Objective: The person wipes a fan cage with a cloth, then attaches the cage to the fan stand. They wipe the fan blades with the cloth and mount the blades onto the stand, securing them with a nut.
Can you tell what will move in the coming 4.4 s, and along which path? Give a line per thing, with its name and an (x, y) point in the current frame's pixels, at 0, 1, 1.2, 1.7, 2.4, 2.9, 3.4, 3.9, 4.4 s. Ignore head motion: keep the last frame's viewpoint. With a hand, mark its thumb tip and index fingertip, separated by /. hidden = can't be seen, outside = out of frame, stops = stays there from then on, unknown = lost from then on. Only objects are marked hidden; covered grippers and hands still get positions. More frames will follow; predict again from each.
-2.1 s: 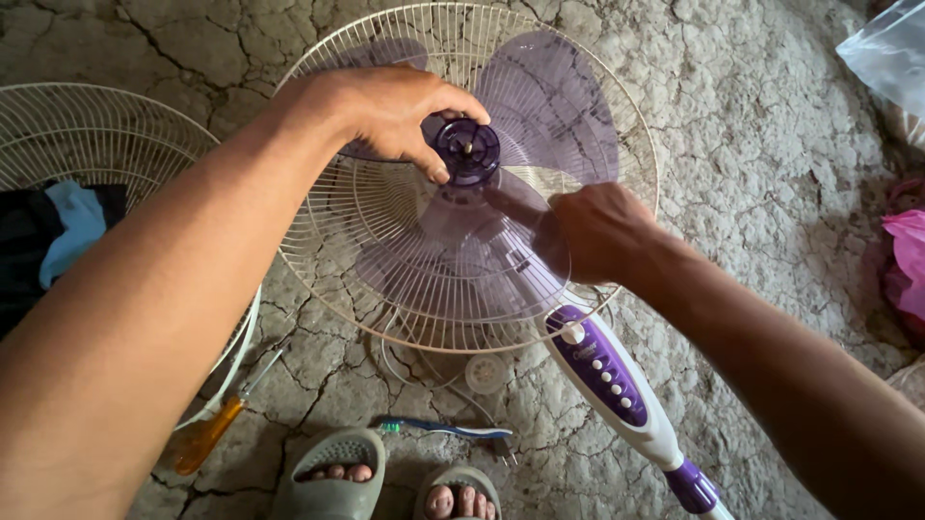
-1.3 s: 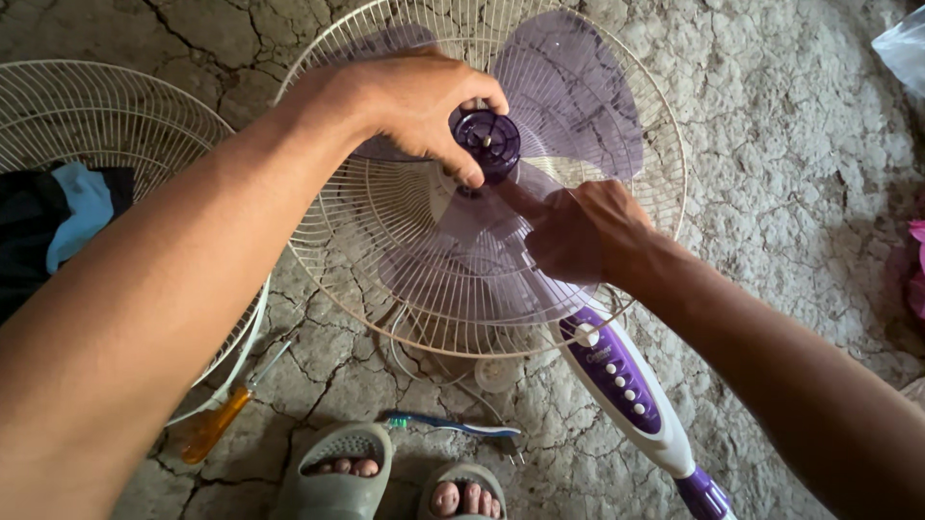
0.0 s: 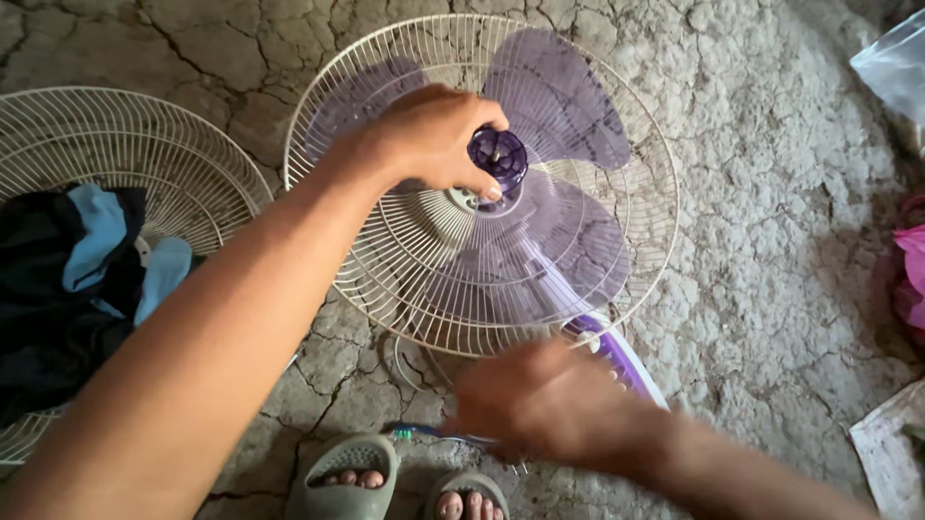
white plastic blade nut: hidden (569, 162) (558, 130) (494, 150) stops
left hand: (488, 201)/(496, 134) (484, 216)/(484, 136) (479, 207)/(484, 94) (483, 188)/(493, 138) (490, 198)/(488, 146) (492, 199)/(486, 137) (492, 201)/(491, 152) (491, 203)/(488, 140) (490, 204)/(486, 141)
right hand: (468, 393)/(471, 390) (585, 151)/(548, 159) (581, 120)/(548, 119) (499, 160)/(497, 121) (487, 157)/(533, 158) (516, 161)/(493, 138) (484, 155)/(550, 169) (501, 166)/(508, 140) (505, 121)/(534, 135)

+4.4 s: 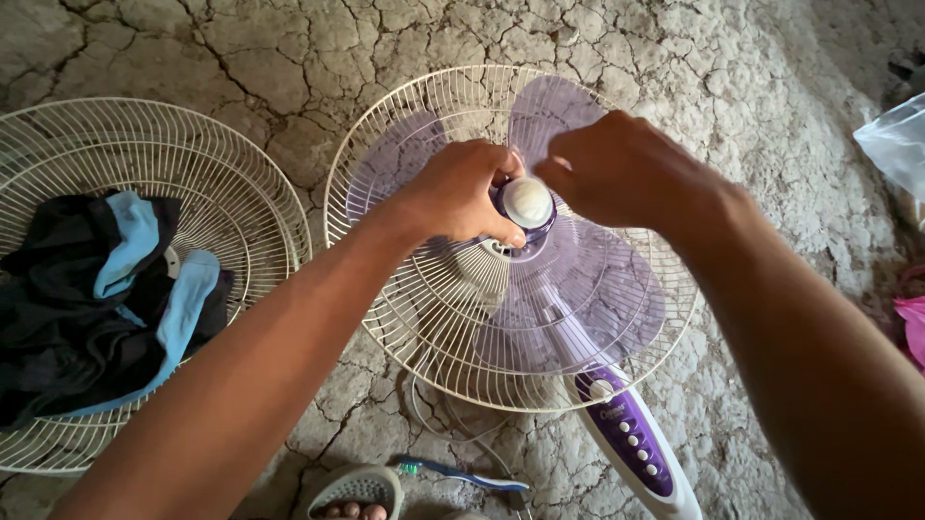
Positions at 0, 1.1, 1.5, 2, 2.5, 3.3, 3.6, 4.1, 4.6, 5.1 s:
right hand: (540, 173)/(565, 188) (513, 196)/(585, 219) (535, 214)/(544, 196) (541, 216)/(530, 184) (536, 223)/(516, 184) (508, 201)/(544, 210) (503, 197)/(564, 213) (550, 212)/(511, 184) (518, 206)/(518, 179) (516, 207)/(531, 185)

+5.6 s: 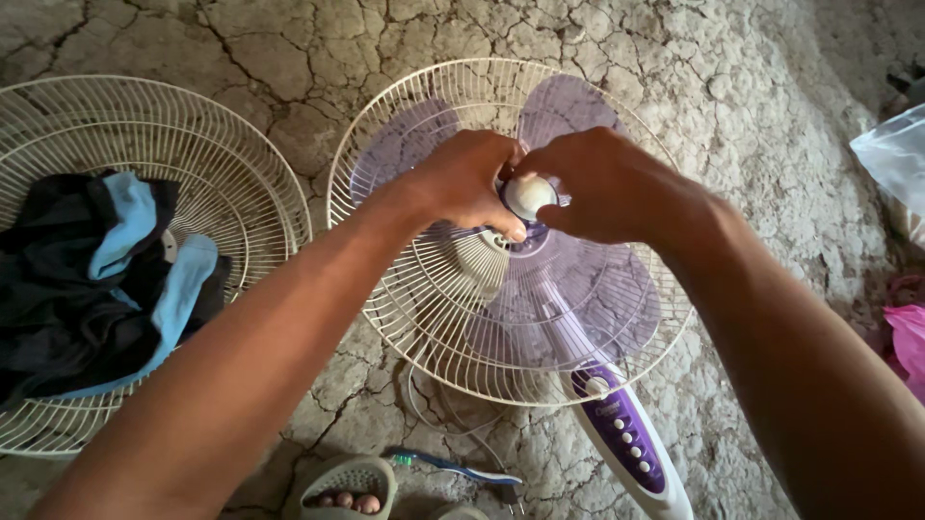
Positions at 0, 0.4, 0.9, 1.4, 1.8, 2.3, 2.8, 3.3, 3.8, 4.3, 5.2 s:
right hand: (540, 215)/(526, 185) (506, 197)/(573, 212) (539, 214)/(530, 191) (519, 176)/(576, 219) (543, 202)/(526, 181) (565, 196)/(521, 192) (557, 204)/(527, 187) (516, 202)/(563, 206) (537, 216)/(531, 186) (507, 201)/(585, 222) (507, 207)/(546, 199)

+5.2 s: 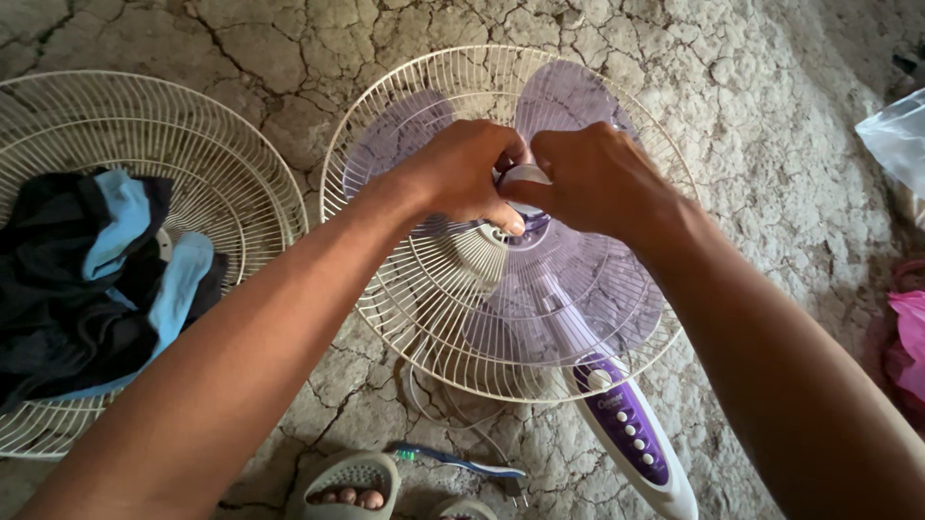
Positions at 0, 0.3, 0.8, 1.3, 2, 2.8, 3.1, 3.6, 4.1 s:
right hand: (503, 195)/(543, 185) (536, 211)/(516, 164) (517, 202)/(521, 170) (518, 184)/(542, 173) (511, 185)/(538, 174) (512, 194)/(534, 181) (533, 187)/(506, 160) (550, 201)/(512, 173) (513, 190)/(528, 182)

